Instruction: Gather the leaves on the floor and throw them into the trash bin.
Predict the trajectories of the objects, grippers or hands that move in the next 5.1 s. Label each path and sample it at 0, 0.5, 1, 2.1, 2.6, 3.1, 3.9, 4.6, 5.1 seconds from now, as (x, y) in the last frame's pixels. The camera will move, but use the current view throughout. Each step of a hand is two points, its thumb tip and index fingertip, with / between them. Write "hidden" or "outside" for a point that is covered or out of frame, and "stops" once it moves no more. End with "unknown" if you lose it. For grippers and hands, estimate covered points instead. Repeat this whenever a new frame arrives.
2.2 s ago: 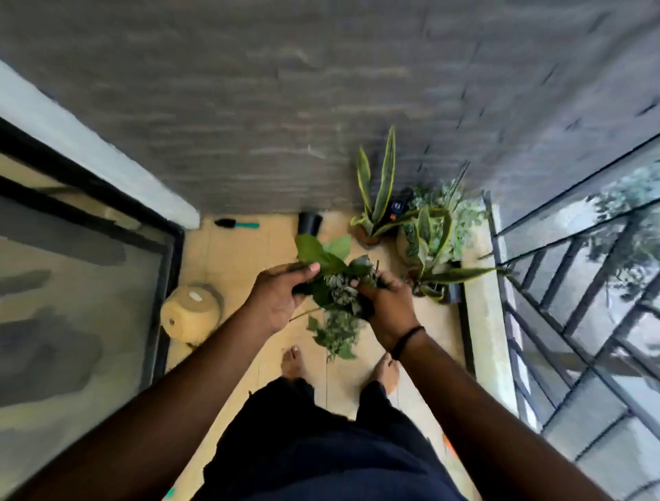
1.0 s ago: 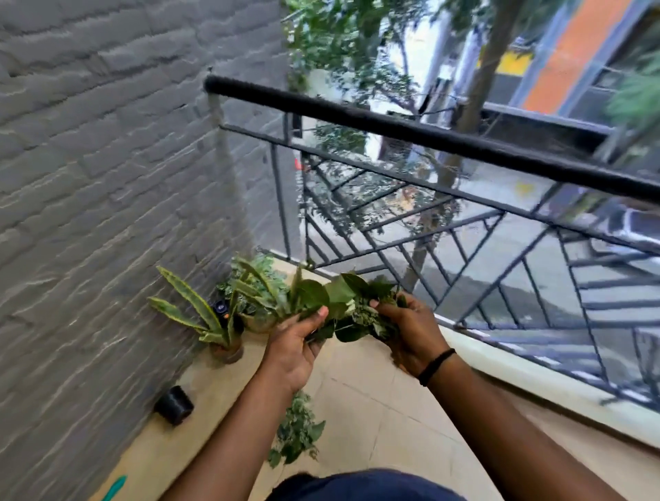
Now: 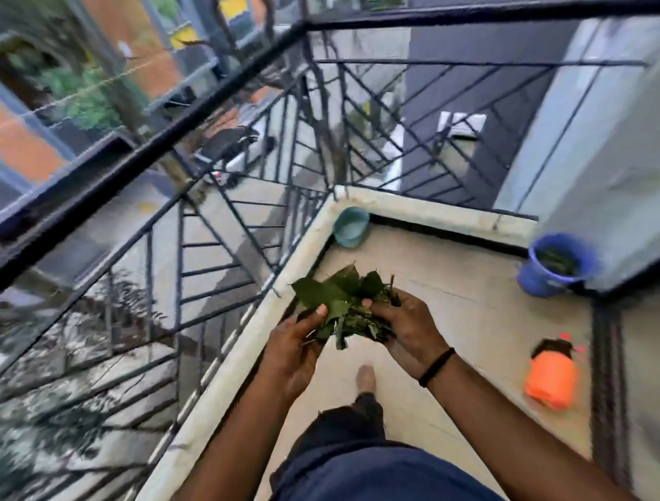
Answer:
bunch of green leaves: (345, 304) (452, 179) (591, 153) (573, 246) (578, 238) hidden hidden hidden hidden
small pointed green leaf: hidden hidden hidden hidden (522, 269) (498, 296) (466, 332) (522, 293) (529, 294)
left hand: (326, 314)/(331, 303) (442, 178)/(449, 174) (581, 149)/(586, 151) (566, 239)/(567, 240) (556, 236)/(555, 238) (461, 298)/(459, 296) (462, 314)/(460, 309) (518, 284)/(514, 279) unknown
right hand: (363, 309)/(361, 296) (467, 185)/(465, 179) (598, 161)/(598, 159) (582, 253)/(582, 256) (583, 269)/(580, 265) (487, 311)/(490, 307) (458, 337)/(457, 342) (515, 305)/(515, 305) (532, 309)/(535, 311)

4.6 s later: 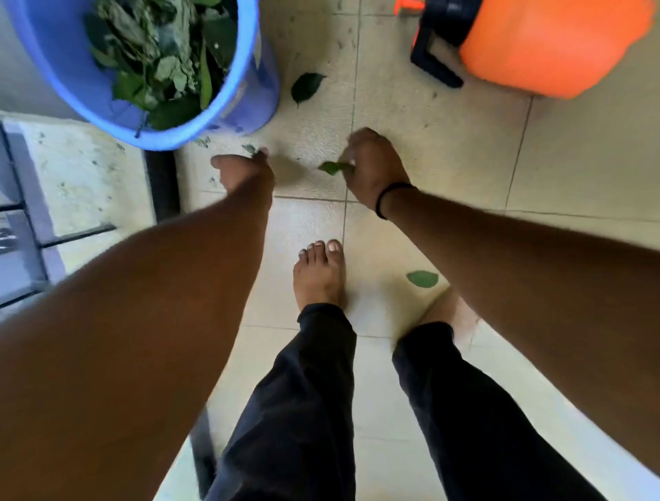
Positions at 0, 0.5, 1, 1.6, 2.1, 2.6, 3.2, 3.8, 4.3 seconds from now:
small pointed green leaf: (331, 167) (305, 134) (261, 99) hidden hidden hidden hidden hidden hidden
dark green leaf: (306, 87) (302, 101) (302, 92) hidden hidden hidden hidden hidden hidden
right hand: (351, 165)/(344, 163) (325, 112)/(321, 103) (315, 123)/(302, 117) (420, 182)/(406, 171) (443, 265)/(435, 268) (378, 204)/(373, 218) (359, 156)/(325, 166) unknown

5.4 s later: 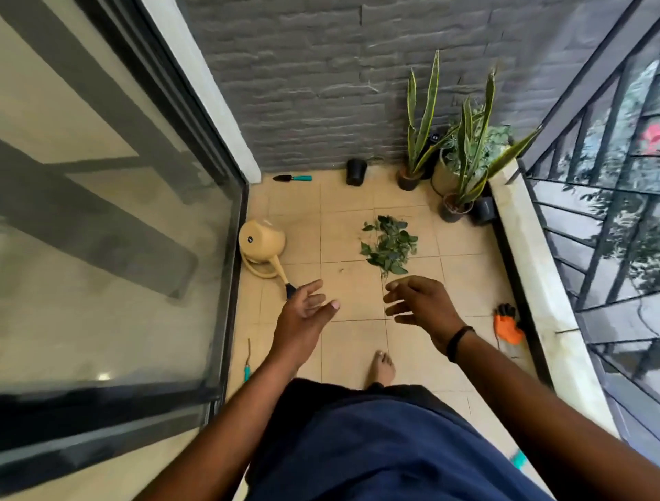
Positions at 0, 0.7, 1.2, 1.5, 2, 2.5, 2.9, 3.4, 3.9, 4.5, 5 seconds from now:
left hand: (341, 301)/(327, 281) (367, 259)/(343, 254) (372, 271)/(349, 256) (371, 244)/(357, 225) (359, 252)/(332, 232) stops
right hand: (396, 286)/(388, 292) (396, 251)/(393, 254) (383, 297)/(382, 284) (386, 264)/(384, 256) (372, 267)/(367, 256) (361, 239)/(360, 226) (381, 234)/(380, 232) (381, 225)/(387, 226) (387, 230)/(392, 228) (393, 235)/(400, 227) (377, 226)/(380, 221)

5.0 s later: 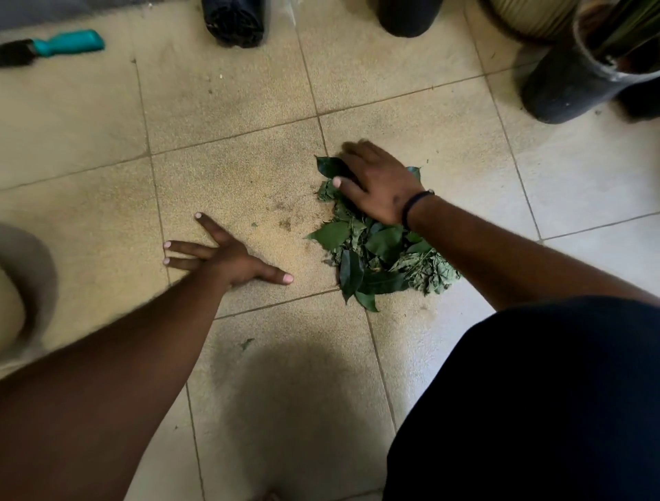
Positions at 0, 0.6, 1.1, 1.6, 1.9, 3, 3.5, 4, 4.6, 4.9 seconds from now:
pile of green and dried leaves: (379, 236) (380, 237) (370, 238) (387, 242) (384, 253) (393, 297) (393, 297) (390, 260) (392, 247) (390, 249)
small clump of dried leaves: hidden hidden hidden hidden hidden (392, 212) (338, 199) (263, 244) stops
left hand: (298, 277)/(198, 217) (299, 281)/(201, 217) (299, 282)/(203, 217) (297, 281)/(202, 217) (295, 283)/(201, 218) (416, 203)/(392, 170) (339, 188)/(339, 208) (284, 233)/(280, 249) (280, 241)/(282, 258) (277, 241)/(282, 256)
right hand: (337, 176)/(343, 154) (445, 258)/(488, 229) (356, 245)/(394, 177) (349, 233)/(332, 212) (376, 221)/(356, 207) (387, 194)/(383, 205) (400, 190)/(348, 220) (350, 250)/(352, 239) (328, 262)/(317, 241) (319, 236)/(317, 225)

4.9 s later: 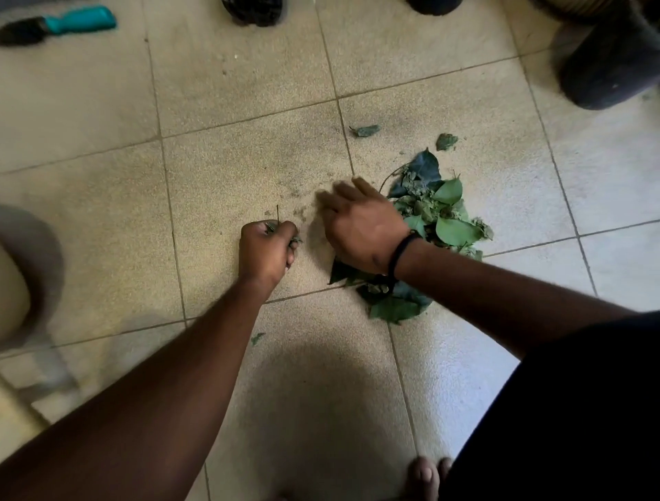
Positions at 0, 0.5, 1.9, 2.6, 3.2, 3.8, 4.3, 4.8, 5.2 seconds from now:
pile of green and dried leaves: (415, 240) (409, 243) (417, 252) (435, 288) (435, 288) (435, 288) (435, 288) hidden hidden
right hand: (336, 225)/(333, 214) (363, 202)/(366, 183) (361, 246)/(349, 234) (406, 187)/(406, 171) unknown

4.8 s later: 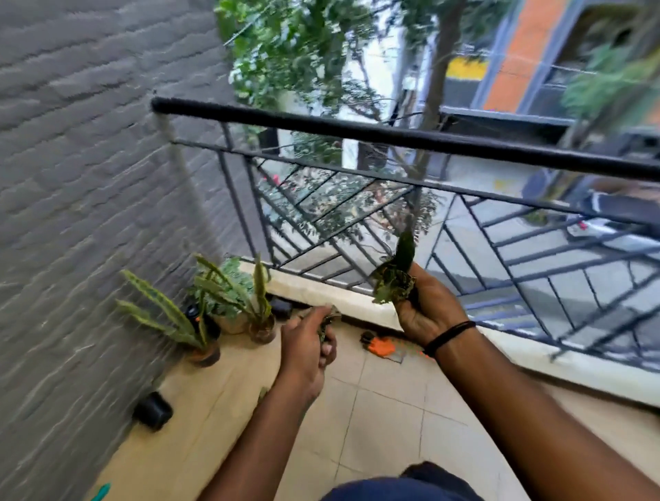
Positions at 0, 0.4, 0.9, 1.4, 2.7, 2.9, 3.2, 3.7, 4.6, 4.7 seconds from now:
small clump of dried leaves: (326, 324) (602, 337) outside outside outside hidden hidden hidden hidden hidden
handful of green leaves: (395, 275) outside outside outside outside outside outside outside hidden hidden
left hand: (341, 308)/(339, 314) (624, 330)/(636, 341) outside outside outside outside outside outside outside unknown
right hand: (403, 263)/(397, 260) outside outside outside outside outside outside outside outside unknown

